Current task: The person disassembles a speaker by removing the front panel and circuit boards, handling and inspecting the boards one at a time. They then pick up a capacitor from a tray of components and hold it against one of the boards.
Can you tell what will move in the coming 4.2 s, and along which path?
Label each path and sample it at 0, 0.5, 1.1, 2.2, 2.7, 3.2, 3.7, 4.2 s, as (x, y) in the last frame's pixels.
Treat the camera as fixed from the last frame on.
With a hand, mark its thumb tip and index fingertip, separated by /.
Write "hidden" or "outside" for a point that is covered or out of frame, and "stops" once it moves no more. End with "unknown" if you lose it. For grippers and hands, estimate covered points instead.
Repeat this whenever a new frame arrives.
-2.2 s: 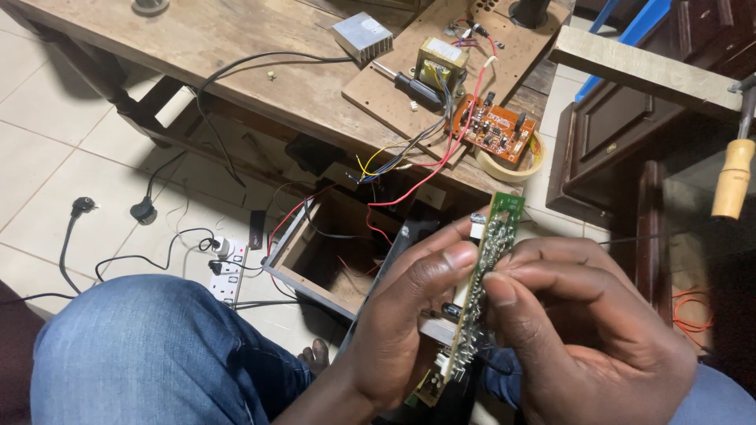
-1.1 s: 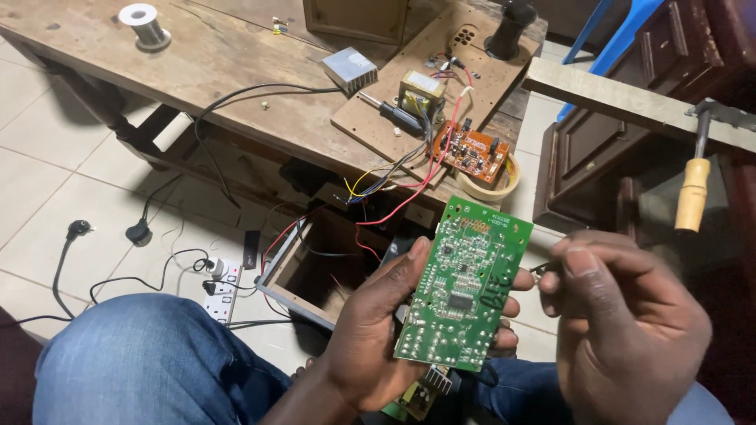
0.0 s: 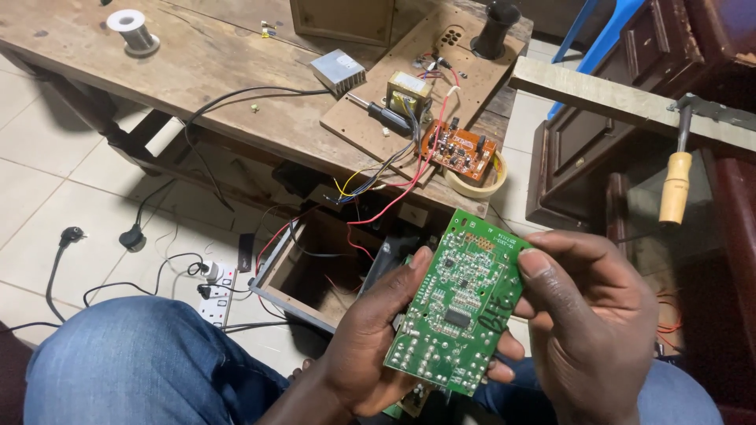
green and yellow circuit board: (458, 303) (466, 304) (476, 269) (458, 239) (429, 231) (383, 255) (399, 256) (397, 261)
left hand: (419, 249)/(499, 262) (431, 264)/(495, 250) (386, 232)/(496, 234) (403, 250)/(428, 216) (386, 235)/(399, 204) (299, 208)/(396, 186) (331, 211)/(413, 195) (318, 210)/(421, 200)
right hand: (535, 268)/(538, 247) (533, 263)/(532, 244) (570, 252)/(565, 244) (502, 284)/(494, 251) (487, 296)/(476, 260) (417, 327)/(413, 300) (445, 314)/(461, 255) (438, 320)/(438, 279)

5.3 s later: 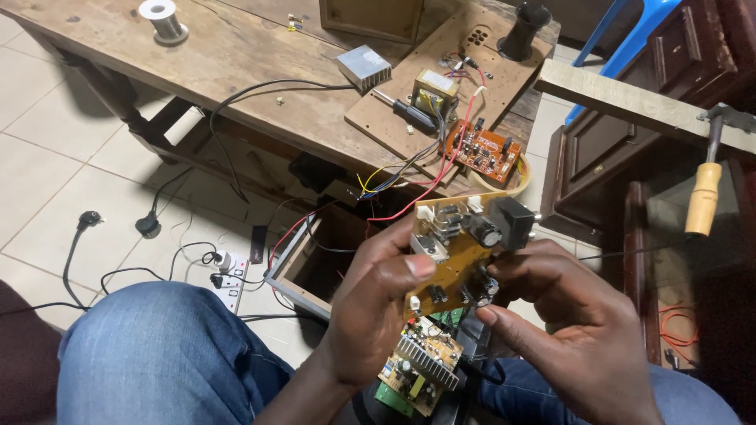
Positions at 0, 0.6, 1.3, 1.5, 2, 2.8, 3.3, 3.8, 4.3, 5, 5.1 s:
green and yellow circuit board: (461, 253) (471, 271) (497, 300) (500, 309) (493, 286) (475, 287) (478, 294) (479, 289) (466, 266) (465, 287) (466, 287)
left hand: (422, 269)/(479, 227) (451, 279)/(485, 230) (498, 297)/(530, 262) (490, 283)/(525, 257) (498, 280)/(496, 224) (507, 305)/(490, 246) (506, 330)/(496, 258) (498, 310)/(496, 256) (495, 298)/(496, 239) (452, 257)/(472, 225) (452, 257)/(473, 223)
right hand: (486, 321)/(497, 287) (537, 292)/(543, 246) (556, 272)/(547, 238) (558, 274)/(542, 238) (544, 268)/(540, 246) (520, 290)/(523, 271) (524, 301)/(528, 282) (523, 298)/(528, 278) (519, 288)/(518, 266) (507, 307)/(509, 250) (510, 307)/(511, 250)

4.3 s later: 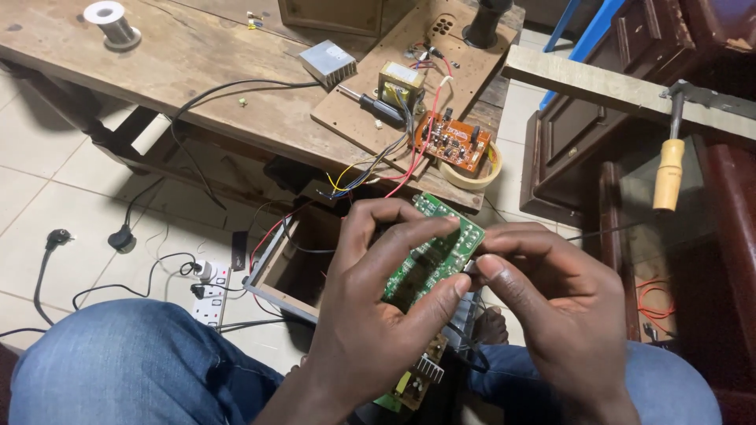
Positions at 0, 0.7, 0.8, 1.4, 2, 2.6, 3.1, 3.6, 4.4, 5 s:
green and yellow circuit board: (431, 257) (431, 278) (431, 278) (449, 281) (488, 286) (520, 311) (527, 286) (543, 268) (549, 264) (548, 263)
left hand: (458, 288)/(455, 227) (414, 249)/(435, 215) (413, 249)/(435, 213) (408, 255)/(432, 219) (432, 265)/(452, 245) (452, 293)/(467, 301) (454, 293)/(468, 309) (465, 299)/(490, 305) (437, 272)/(439, 304) (458, 294)/(463, 295)
right hand: (487, 275)/(485, 252) (473, 295)/(473, 237) (475, 295)/(474, 237) (580, 274)/(572, 224) (542, 273)/(540, 227) (565, 269)/(542, 226) (590, 262)/(554, 225) (579, 261)/(571, 224) (591, 259)/(588, 222) (595, 254)/(591, 220)

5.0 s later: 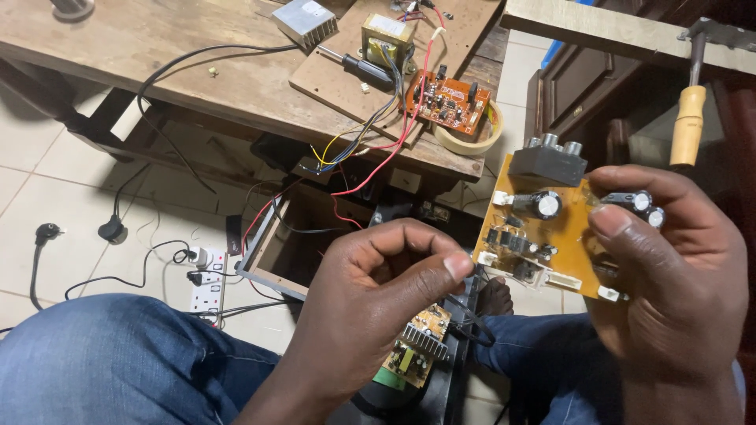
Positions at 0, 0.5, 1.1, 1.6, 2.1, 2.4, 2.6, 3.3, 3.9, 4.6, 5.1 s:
green and yellow circuit board: (555, 230) (557, 231) (555, 231) (545, 228) (537, 226) (523, 224) (520, 226) (526, 231) (502, 228) (454, 223) (473, 200)
left hand: (456, 271)/(462, 272) (464, 284)/(463, 279) (469, 291)/(460, 281) (456, 279)/(450, 271) (447, 270)/(449, 252) (440, 260)/(443, 245) (443, 260)/(445, 245) (442, 276)/(443, 243) (428, 242)/(421, 211) (414, 232)/(411, 225) (423, 254)/(405, 206)
right hand: (608, 217)/(602, 179) (616, 222)/(620, 180) (611, 220)/(620, 179) (595, 226)/(608, 186) (579, 231)/(588, 183) (558, 235)/(566, 189) (544, 230)/(558, 192) (578, 225)/(560, 188) (554, 225)/(538, 189) (499, 232)/(518, 178) (441, 244)/(440, 232)

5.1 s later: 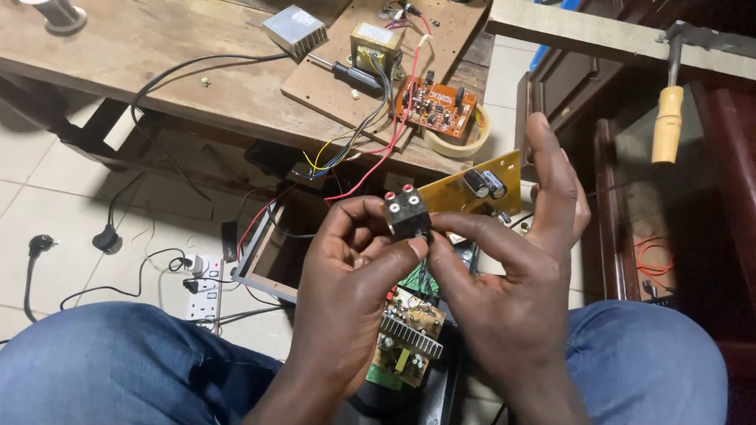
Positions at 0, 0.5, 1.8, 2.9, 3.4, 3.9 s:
green and yellow circuit board: (458, 201) (465, 202) (470, 211) (449, 203) (459, 212) (473, 227)
left hand: (412, 254)/(394, 208) (420, 260)/(396, 217) (426, 263)/(409, 219) (401, 230)/(398, 176) (391, 221)/(402, 183) (417, 245)/(419, 183)
right hand: (428, 244)/(428, 233) (431, 244)/(428, 231) (445, 250)/(435, 239) (472, 310)/(467, 296) (539, 245)/(519, 249) (539, 233)/(522, 235)

